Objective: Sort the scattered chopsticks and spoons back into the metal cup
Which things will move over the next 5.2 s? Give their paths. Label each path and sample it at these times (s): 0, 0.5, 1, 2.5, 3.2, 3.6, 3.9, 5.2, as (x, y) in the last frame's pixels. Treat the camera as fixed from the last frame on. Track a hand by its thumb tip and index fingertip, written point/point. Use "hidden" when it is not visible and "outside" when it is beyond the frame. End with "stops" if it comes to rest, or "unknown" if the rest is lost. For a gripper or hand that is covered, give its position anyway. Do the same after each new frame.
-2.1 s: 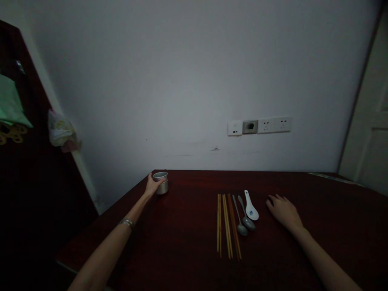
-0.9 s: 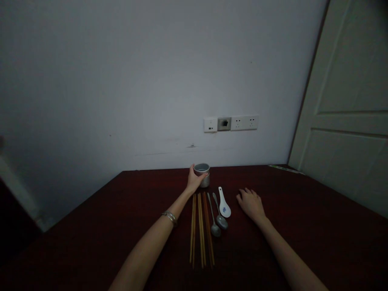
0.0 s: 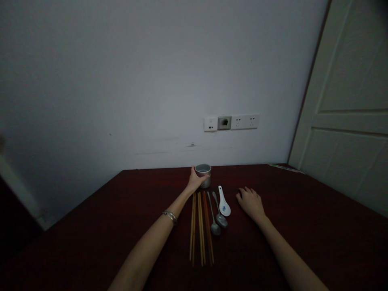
light wooden chopsticks: (193, 227) (193, 227) (193, 227) (195, 197) (203, 186) (205, 181) stops
left hand: (209, 176)/(196, 165) (197, 182)/(188, 173) (195, 203)/(191, 207) (196, 171)/(194, 177) (205, 161)/(202, 165) (209, 154)/(204, 154) stops
right hand: (239, 194)/(240, 190) (239, 194)/(240, 190) (239, 195)/(240, 190) (211, 177)/(208, 180) (202, 177)/(197, 180) (205, 176)/(199, 182) (206, 177)/(200, 183) (205, 178)/(200, 185)

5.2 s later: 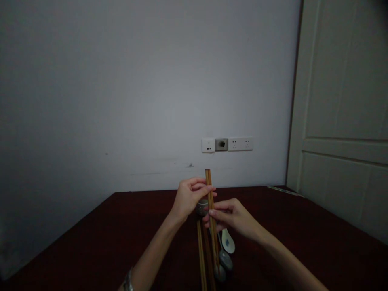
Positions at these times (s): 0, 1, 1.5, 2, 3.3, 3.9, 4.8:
light wooden chopsticks: (212, 218) (214, 219) (216, 220) (216, 219) (202, 209) (201, 206) (201, 211)
left hand: (214, 186)/(209, 184) (219, 192)/(219, 189) (220, 193)/(220, 190) (220, 194)/(220, 192) (205, 184)/(202, 183) (201, 181)/(198, 179) (201, 184)/(199, 182)
right hand: (210, 212)/(204, 219) (215, 183)/(211, 173) (215, 183)/(212, 176) (215, 183)/(211, 176) (209, 194)/(203, 189) (199, 198)/(198, 197) (199, 200)/(199, 199)

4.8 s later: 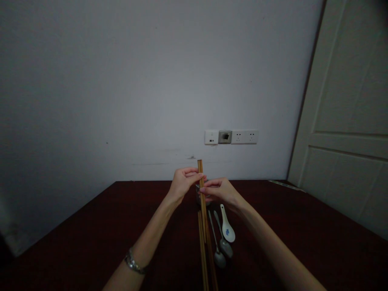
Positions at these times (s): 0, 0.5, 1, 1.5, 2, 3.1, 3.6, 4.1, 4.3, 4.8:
light wooden chopsticks: (203, 201) (202, 199) (203, 176) (202, 158) (199, 172) (200, 175) stops
left hand: (204, 174)/(201, 173) (203, 175)/(201, 173) (179, 180)/(180, 182) (177, 187)/(179, 192) stops
right hand: (201, 190)/(201, 190) (199, 191)/(200, 190) (203, 169)/(204, 169) (200, 153)/(202, 153) (198, 170)/(199, 170) (199, 174)/(200, 174) (199, 176)/(200, 175) stops

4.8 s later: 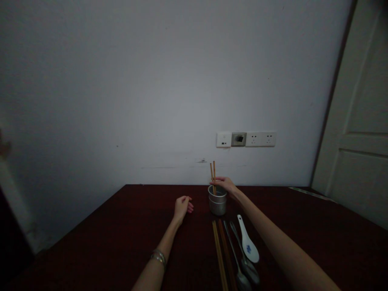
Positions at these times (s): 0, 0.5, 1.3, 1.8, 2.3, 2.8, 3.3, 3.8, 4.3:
light wooden chopsticks: (214, 181) (226, 183) stops
light wooden chopsticks: (219, 255) (219, 255) (219, 255) (219, 255) (219, 255) (219, 255) (220, 274) (219, 273) (214, 246)
left hand: (189, 196)/(191, 200) (189, 197)/(192, 200) (192, 199)/(193, 201) (195, 202)/(197, 206) (214, 228)/(210, 235) (219, 235)/(212, 233) (219, 235)/(213, 233) (219, 235)/(212, 230) (218, 207)/(214, 211)
right hand: (211, 183)/(212, 181) (223, 183)/(221, 182) (262, 215)/(260, 208) (262, 215)/(260, 208) (263, 215)/(260, 209) (263, 215)/(261, 209) (263, 216)/(261, 209) (262, 216)/(260, 209) (260, 202)/(253, 198)

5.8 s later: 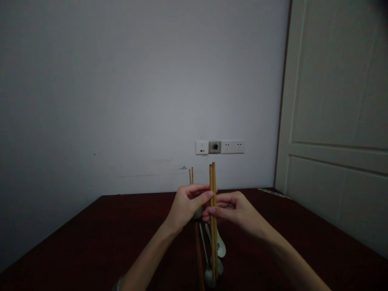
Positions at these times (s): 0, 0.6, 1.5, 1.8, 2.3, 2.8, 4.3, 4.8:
light wooden chopsticks: (214, 221) (211, 220) (211, 220) (210, 220) (209, 215) (209, 221) (199, 216) (198, 223)
left hand: (213, 193)/(213, 190) (213, 190)/(210, 188) (213, 191)/(210, 188) (213, 191)/(210, 189) (212, 189)/(209, 187) (212, 190)/(211, 188) (204, 190)/(204, 189) (205, 193)/(203, 190)
right hand: (212, 211)/(205, 212) (209, 214)/(202, 216) (209, 217)/(200, 216) (208, 217)/(200, 217) (220, 201)/(210, 194) (211, 178)/(206, 164) (218, 185)/(212, 182) (203, 218)/(200, 213)

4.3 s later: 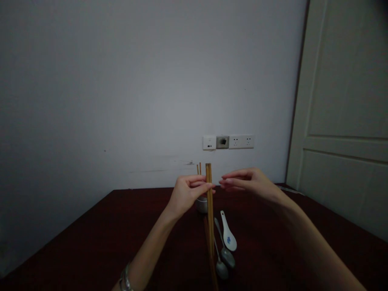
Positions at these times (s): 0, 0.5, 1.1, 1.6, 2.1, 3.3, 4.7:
light wooden chopsticks: (210, 211) (211, 217) (211, 221) (209, 195) (209, 164) (203, 180) (203, 180)
left hand: (215, 186)/(214, 185) (216, 189)/(213, 186) (216, 190)/(212, 186) (193, 178)/(195, 176) (176, 198)/(177, 199) (177, 200)/(179, 202) (177, 202)/(179, 202)
right hand: (229, 181)/(222, 177) (214, 214)/(211, 209) (210, 213)/(211, 212) (209, 189)/(210, 189) (207, 159)/(208, 160) (203, 184)/(204, 184) (209, 183)/(209, 184)

